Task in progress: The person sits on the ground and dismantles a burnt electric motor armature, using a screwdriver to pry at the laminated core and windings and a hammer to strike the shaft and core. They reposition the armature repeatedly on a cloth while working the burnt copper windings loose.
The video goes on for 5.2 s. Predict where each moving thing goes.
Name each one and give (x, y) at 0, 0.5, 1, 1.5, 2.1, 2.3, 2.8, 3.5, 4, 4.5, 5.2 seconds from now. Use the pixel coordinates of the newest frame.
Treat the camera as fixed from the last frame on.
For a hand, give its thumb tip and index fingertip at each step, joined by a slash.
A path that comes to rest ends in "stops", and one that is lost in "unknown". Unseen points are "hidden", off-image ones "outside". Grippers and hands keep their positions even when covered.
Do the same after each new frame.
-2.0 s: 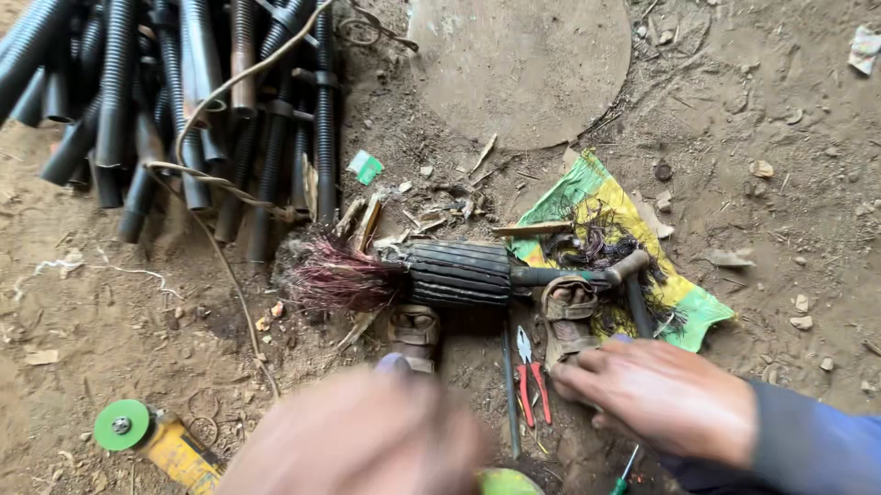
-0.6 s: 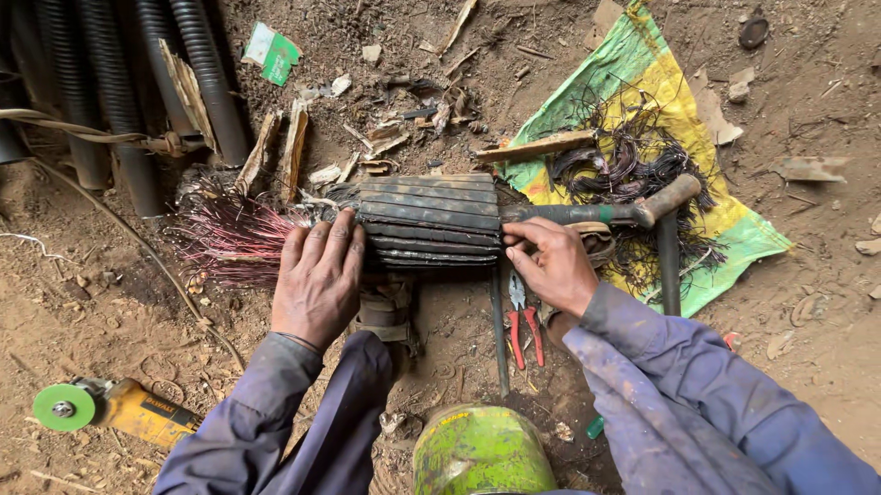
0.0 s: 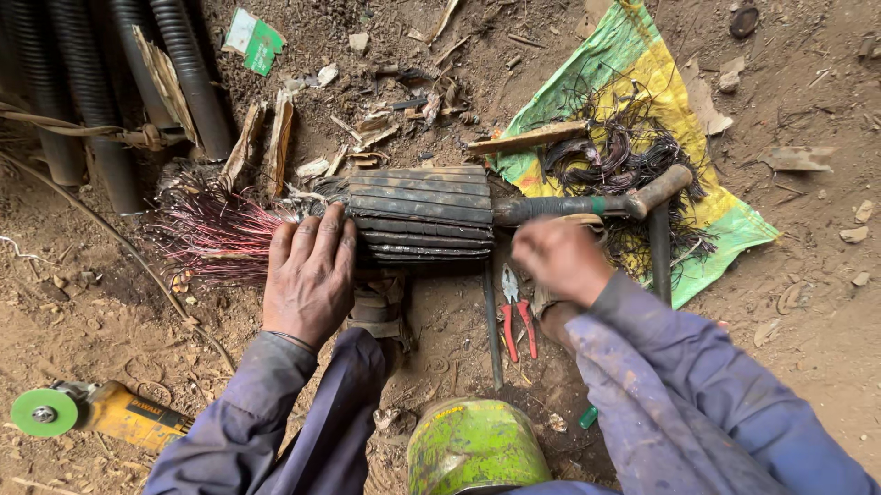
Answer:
green-handled screwdriver: (589, 415) (589, 415) (589, 415) (589, 415) (608, 405) (615, 401) (626, 408) (561, 277) (559, 276) (548, 254) (473, 231)
flat wooden stick: (527, 138) (514, 154) (587, 89) (580, 94) stops
motor armature with copper windings: (418, 213) (420, 213) (427, 208) (427, 213) (403, 220) (399, 214) (411, 217) stops
left hand: (340, 260)/(345, 217) (344, 260)/(346, 217) (345, 256)/(352, 216) (367, 252)/(359, 213) (349, 263)/(344, 218) (352, 257)/(341, 224) (348, 276)/(358, 221) (527, 342)/(542, 286) (544, 334)/(558, 283) (584, 286)/(590, 240) (544, 238)/(551, 199)
right hand: (510, 243)/(514, 236) (530, 142)/(529, 129) (616, 141)/(631, 122) (628, 329)/(633, 323) (609, 346)/(609, 342) (640, 374)/(644, 364) (621, 397)/(646, 387) (588, 296)/(578, 266) (579, 294)/(572, 271) (595, 271)/(591, 260) (550, 232)/(534, 215)

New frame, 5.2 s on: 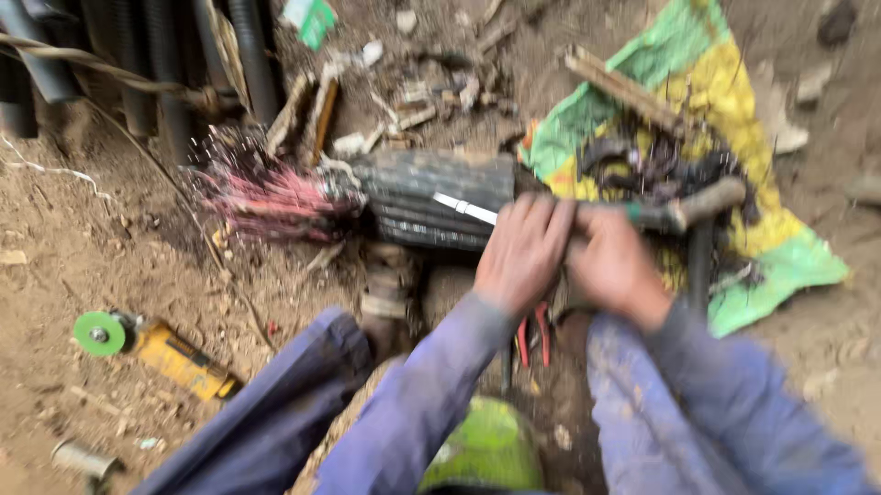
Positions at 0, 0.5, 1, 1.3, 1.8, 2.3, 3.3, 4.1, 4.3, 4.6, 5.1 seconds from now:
green-handled screwdriver: (496, 220) (597, 275) (582, 261) (613, 272) (613, 266) (590, 300) (532, 269) (476, 271) (466, 269) (440, 260) (460, 265)
left hand: (565, 235)/(576, 195) (638, 302)/(665, 257) (634, 281)/(663, 228) (651, 275)/(697, 234) (654, 270)/(655, 261) (630, 316)/(642, 295) (575, 296)/(574, 282) (523, 301)/(526, 282) (520, 290)/(515, 277) (494, 276)/(475, 247) (515, 273)/(499, 253)
right hand: (572, 230)/(558, 210) (640, 314)/(647, 291) (646, 296)/(651, 272) (747, 285)/(783, 240) (786, 282)/(843, 231) (732, 282)/(735, 232) (559, 325)/(572, 259) (498, 339)/(488, 290) (484, 335)/(462, 283) (470, 367)/(428, 324) (481, 335)/(451, 301)

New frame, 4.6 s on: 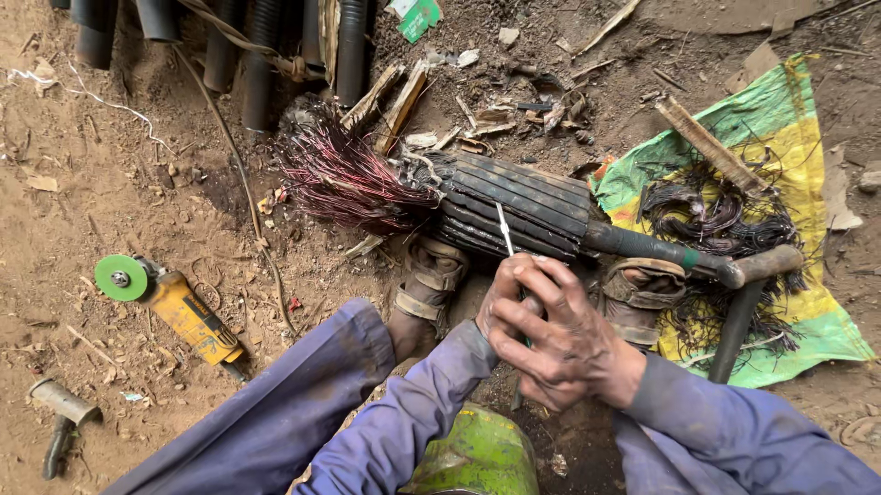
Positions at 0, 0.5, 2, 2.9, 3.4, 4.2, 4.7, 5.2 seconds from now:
green-handled screwdriver: (518, 275) (537, 284) (527, 259) (529, 295) (547, 293) (563, 275) (575, 266) (559, 253)
metal hammer: (750, 289) (750, 289) (750, 289) (750, 289) (750, 289) (838, 346) (773, 424) (704, 359)
thin metal rod: (518, 392) (518, 392) (518, 392) (578, 417) (585, 415) (599, 412) stops
left hand: (556, 299)/(545, 269) (577, 301)/(565, 279) (526, 267)/(545, 256) (531, 318)/(532, 309) (554, 323)/(552, 312) (566, 297)/(582, 289) (584, 284)/(605, 274) (563, 260)/(572, 249)
right hand: (523, 383)/(492, 334) (544, 354)/(525, 317) (550, 404)/(559, 401) (582, 420)/(592, 421) (716, 361)/(750, 367) (753, 359)/(767, 353) (724, 370)/(731, 369) (673, 342)/(684, 332)

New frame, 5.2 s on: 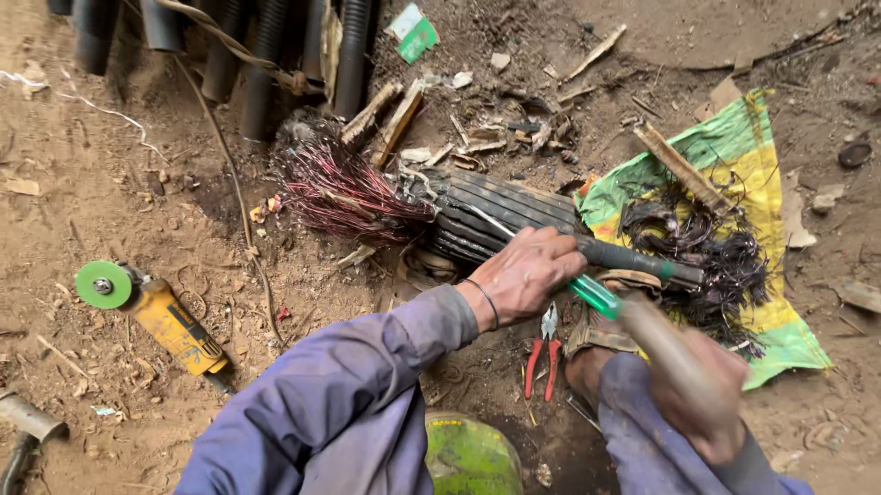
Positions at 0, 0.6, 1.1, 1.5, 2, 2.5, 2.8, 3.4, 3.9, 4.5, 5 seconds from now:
green-handled screwdriver: (548, 264) (541, 261) (554, 239) (545, 196) (381, 103) (438, 168) (477, 206) (538, 244) (541, 253) (545, 240) (539, 243)
metal hammer: (681, 364) (718, 367) (735, 293) (766, 288) (682, 286) (675, 283) (675, 289) (639, 295) (734, 318) (732, 321) (718, 321)
left hand: (552, 271)/(560, 261) (546, 282)/(562, 266) (547, 249)/(559, 229) (557, 202)/(573, 187) (427, 93)/(432, 113) (481, 161)/(468, 171) (493, 223)/(503, 206) (553, 256)/(563, 241) (560, 262)/(567, 255) (560, 261)/(562, 252) (553, 261)/(557, 249)
right hand: (653, 349)/(663, 339) (671, 349)/(684, 330) (681, 307)/(702, 299) (701, 312)/(719, 309) (645, 330)/(664, 325) (642, 331)/(654, 321) (642, 335)/(655, 326) (627, 330)/(628, 296) (674, 327)/(687, 322) (675, 332)/(690, 326) (664, 327)/(684, 321)

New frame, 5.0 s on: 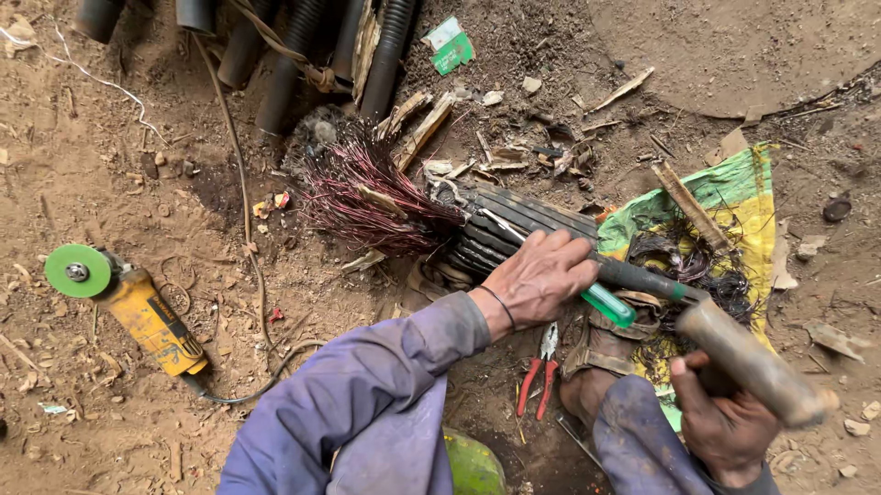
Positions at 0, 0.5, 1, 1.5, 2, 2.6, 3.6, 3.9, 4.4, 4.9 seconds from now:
green-handled screwdriver: (562, 269) (545, 264) (511, 264) (583, 338) (581, 334) (580, 331) (591, 240) (567, 218) (531, 215) (484, 195)
metal hammer: (747, 364) (715, 380) (734, 381) (754, 388) (757, 403) (662, 452) (718, 415) (711, 406) (704, 399) (706, 399)
left hand: (574, 288)/(579, 277) (563, 280)/(562, 275) (554, 271)/(525, 268) (590, 375)/(587, 354) (587, 370)/(585, 351) (575, 364)/(585, 342) (601, 229)/(593, 223) (604, 224)/(558, 223) (581, 212)/(535, 217) (535, 180)/(500, 192)
right hand: (679, 361)/(699, 357) (658, 352)/(665, 345) (672, 366)/(695, 360) (685, 371)/(700, 377) (688, 379)/(710, 367) (661, 442)/(681, 420) (668, 394)/(679, 379) (662, 392)/(675, 376) stops

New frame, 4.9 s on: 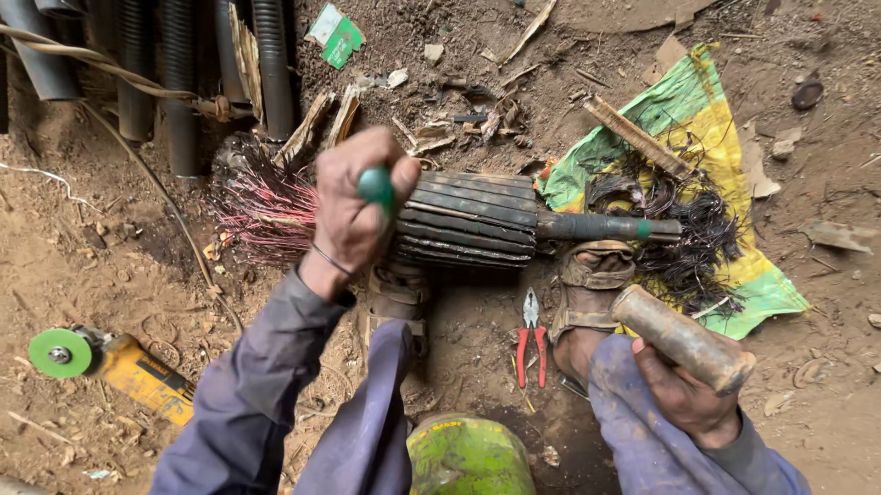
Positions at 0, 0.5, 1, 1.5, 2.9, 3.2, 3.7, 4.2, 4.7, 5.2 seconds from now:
green-handled screwdriver: (377, 193) (458, 253) (469, 289) (486, 320) (411, 212) (443, 251) (480, 259) (456, 260) (488, 284) (465, 262)
metal hammer: (681, 341) (680, 340) (664, 347) (608, 428) (654, 339) (656, 338) (671, 340) (710, 340) (702, 336) (713, 324)
left hand: (426, 163)/(396, 184) (513, 248)/(481, 250) (520, 290)/(488, 281) (518, 343)/(489, 322) (457, 190)/(449, 215) (497, 229)/(477, 244) (542, 230)/(521, 248) (507, 237)/(483, 247) (520, 243)/(499, 259) (519, 251)/(490, 259)
right hand: (637, 342)/(642, 322) (636, 341)/(640, 321) (626, 348)/(637, 328) (610, 400)/(621, 391) (640, 348)/(657, 339) (642, 350)/(657, 335) (657, 351)/(677, 338) (663, 340)/(677, 326) (665, 337)/(678, 320) (666, 337)/(675, 332)

